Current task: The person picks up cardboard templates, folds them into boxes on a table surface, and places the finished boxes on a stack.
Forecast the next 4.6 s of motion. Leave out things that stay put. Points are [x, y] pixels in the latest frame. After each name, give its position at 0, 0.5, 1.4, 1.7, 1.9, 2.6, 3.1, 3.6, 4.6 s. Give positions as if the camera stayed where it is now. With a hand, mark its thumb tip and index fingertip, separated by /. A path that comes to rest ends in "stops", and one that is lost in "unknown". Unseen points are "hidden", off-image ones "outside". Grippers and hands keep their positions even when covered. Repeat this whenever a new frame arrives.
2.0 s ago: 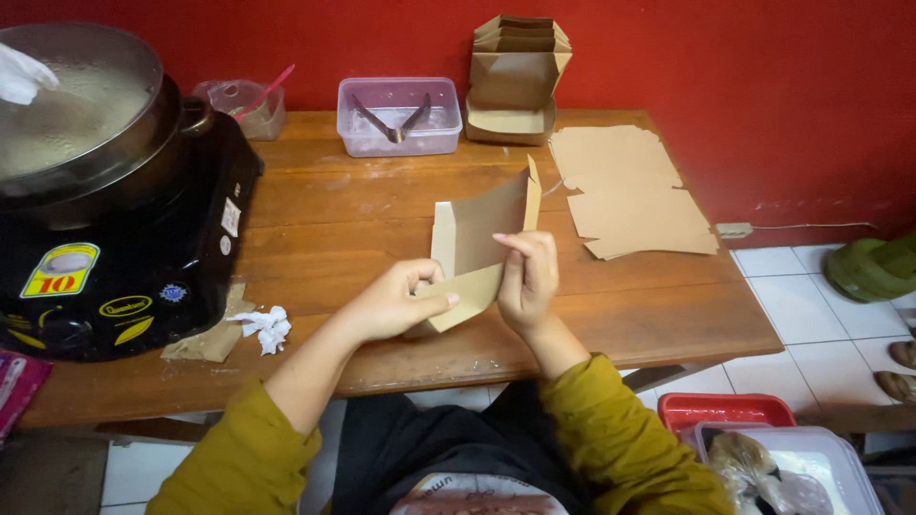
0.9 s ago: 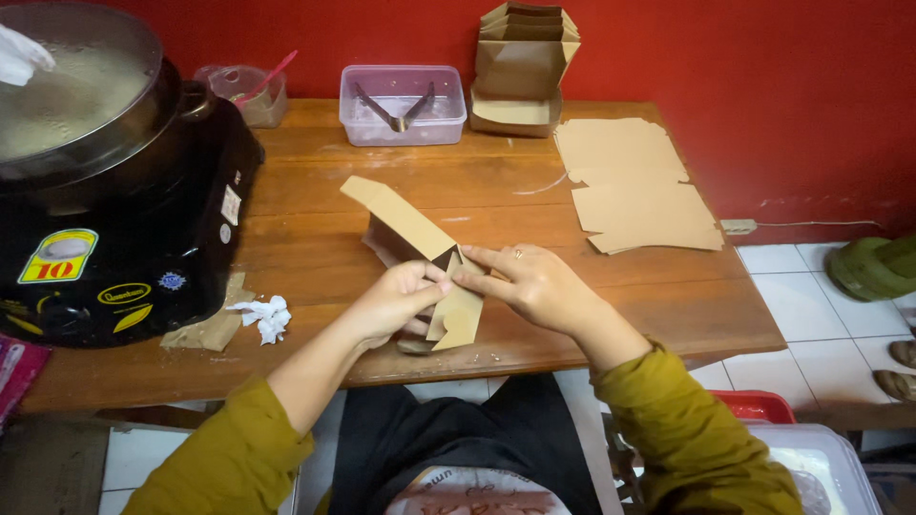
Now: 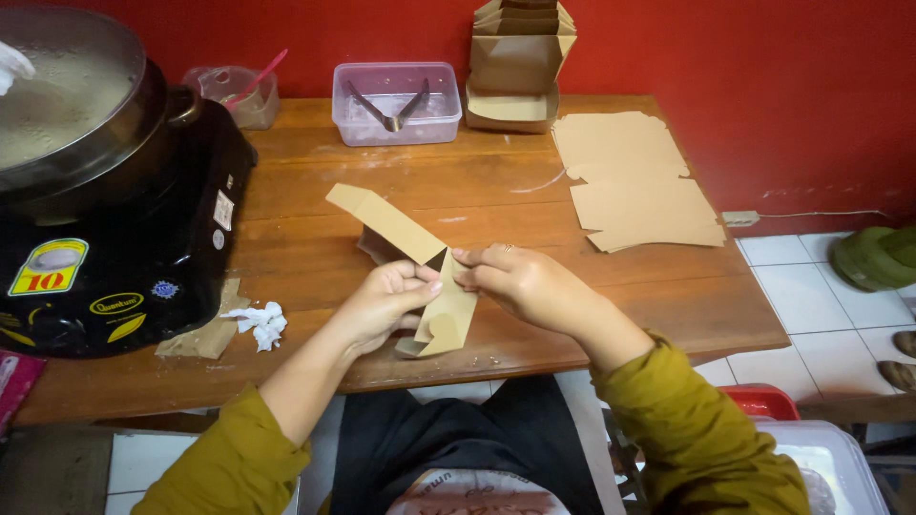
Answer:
brown cardboard clamshell box: [412, 265] [406, 261] [404, 260] [397, 266] [398, 256] [428, 231] [451, 227] [446, 232] [432, 236]
left hand: [441, 288]/[441, 283] [455, 260]/[463, 267] [456, 266]/[456, 259] [457, 276]/[459, 277] [452, 271]/[447, 265] [477, 291]/[475, 250] [482, 286]/[469, 264] [465, 225]/[465, 223] [482, 254]/[480, 244]
right hand: [471, 286]/[462, 283] [448, 286]/[435, 269] [471, 261]/[486, 271] [469, 269]/[481, 276] [477, 263]/[479, 273] [514, 241]/[504, 252] [502, 243]/[487, 229] [502, 238]/[499, 237] [497, 260]/[501, 254]

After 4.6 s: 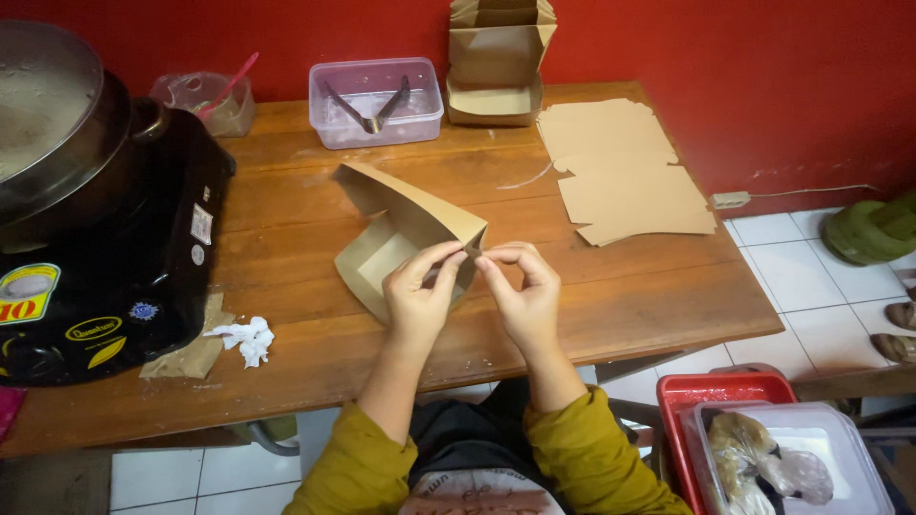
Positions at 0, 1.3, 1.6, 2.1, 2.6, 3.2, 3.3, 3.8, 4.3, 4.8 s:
brown cardboard clamshell box: [409, 239] [420, 228] [428, 219] [444, 245] [415, 269] [413, 277] [405, 273] [431, 192] [370, 223] [369, 224]
left hand: [463, 254]/[460, 245] [435, 257]/[431, 252] [417, 253]/[411, 249] [414, 258]/[411, 242] [333, 233]/[345, 214] [427, 218]/[421, 224] [433, 217]/[431, 228] [443, 222]/[444, 215] [437, 225]/[438, 221] [435, 223]/[442, 222]
right hand: [478, 260]/[482, 254] [438, 296]/[432, 286] [445, 311]/[427, 301] [479, 274]/[475, 247] [495, 242]/[476, 233] [453, 251]/[457, 246] [454, 247]/[453, 239] [465, 187]/[474, 175] [450, 221]/[458, 217] [442, 222]/[451, 231]

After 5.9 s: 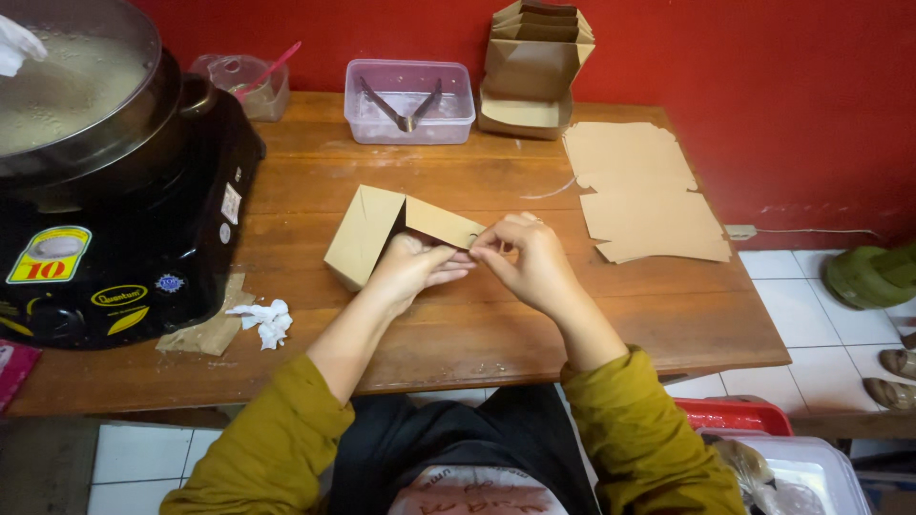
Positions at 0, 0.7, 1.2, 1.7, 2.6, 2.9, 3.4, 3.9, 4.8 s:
brown cardboard clamshell box: [396, 232] [401, 231] [404, 204] [423, 204] [478, 240] [472, 288] [458, 308] [466, 305] [470, 300]
left hand: [459, 245]/[461, 246] [458, 257]/[451, 241] [453, 237]/[445, 227] [444, 229]/[428, 217] [408, 212]/[422, 219] [414, 266]/[403, 259] [390, 269]/[396, 211] [395, 257]/[418, 221] [412, 236]/[436, 209]
right hand: [472, 252]/[477, 251] [466, 258]/[487, 206] [462, 253]/[475, 220] [480, 254]/[482, 212] [555, 232]/[565, 185] [551, 235]/[547, 197] [533, 259]/[523, 217] [540, 255]/[520, 210] [545, 232]/[522, 194]

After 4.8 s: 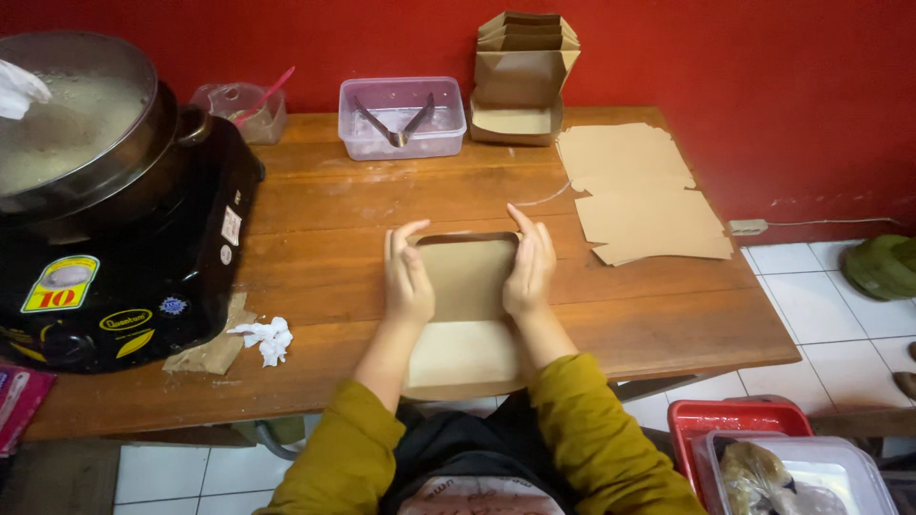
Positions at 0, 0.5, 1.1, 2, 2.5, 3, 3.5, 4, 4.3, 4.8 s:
brown cardboard clamshell box: [462, 312] [458, 341] [465, 352] [470, 372] [492, 296] [538, 145] [531, 86] stops
left hand: [402, 251]/[426, 224] [424, 247]/[409, 264] [434, 250]/[417, 276] [427, 261]/[423, 291] [434, 204]/[433, 228] [485, 181]/[467, 167] [484, 119]/[481, 110] [479, 107]/[477, 102] [490, 109]/[480, 110] [478, 104]/[478, 102]
right hand: [532, 242]/[508, 205] [510, 243]/[503, 252] [505, 264]/[523, 272] [534, 250]/[534, 282] [544, 302]/[545, 271] [583, 176]/[582, 171] [572, 107]/[568, 102] [567, 104]/[564, 109] [566, 102]/[561, 90] [569, 100]/[567, 102]

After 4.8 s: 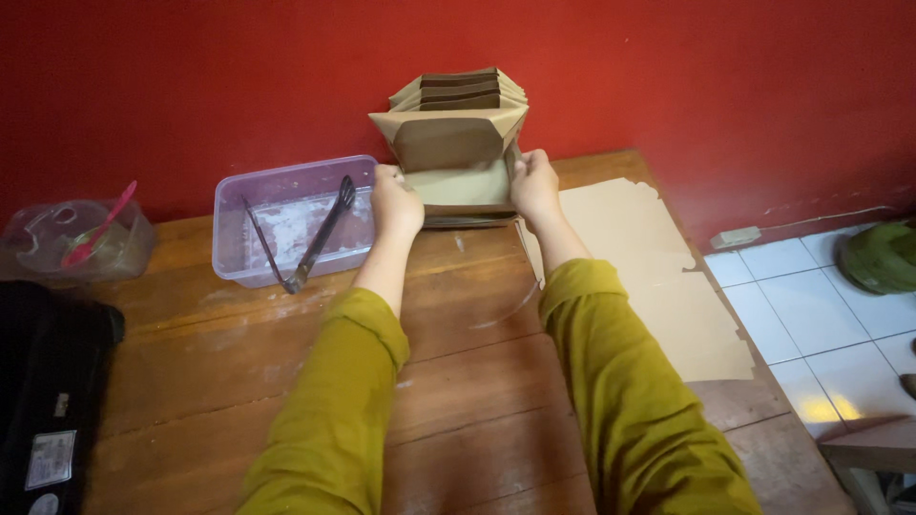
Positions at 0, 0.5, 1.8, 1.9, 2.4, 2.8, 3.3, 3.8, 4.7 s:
brown cardboard clamshell box: [454, 162] [445, 168] [461, 171] [460, 173] [459, 176] [476, 195] stops
left hand: [398, 181]/[399, 176] [396, 185]/[383, 163] [395, 165]/[391, 160] [393, 168]/[387, 162] [403, 178]/[388, 155] [476, 241]/[440, 184] [624, 408]/[621, 363] [617, 416]/[624, 386] [620, 421]/[610, 386]
right hand: [518, 163]/[516, 162] [504, 175]/[506, 171] [520, 175]/[533, 163] [520, 178]/[535, 166] [510, 165]/[525, 158] [601, 291]/[599, 262] [661, 396]/[679, 360] [666, 412]/[675, 369] [649, 407]/[655, 407]

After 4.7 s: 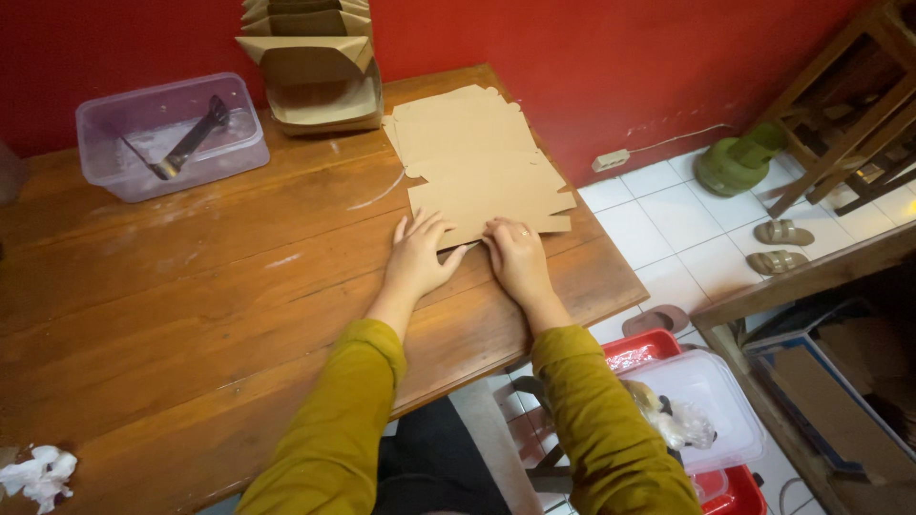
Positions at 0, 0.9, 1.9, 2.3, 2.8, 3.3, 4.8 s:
flat brown cardboard template: [477, 164] [475, 170] [475, 172] [475, 171] [476, 165] [480, 162] [265, 308]
left hand: [463, 250]/[455, 228] [451, 246]/[457, 235] [463, 254]/[458, 234] [462, 253]/[458, 236] [454, 237]/[455, 236] [448, 255]/[395, 180] [264, 429]/[262, 422]
right hand: [484, 237]/[487, 235] [474, 244]/[473, 234] [476, 245]/[472, 234] [475, 245]/[471, 234] [494, 236]/[485, 223] [513, 234]/[514, 237] [292, 417]/[295, 405]

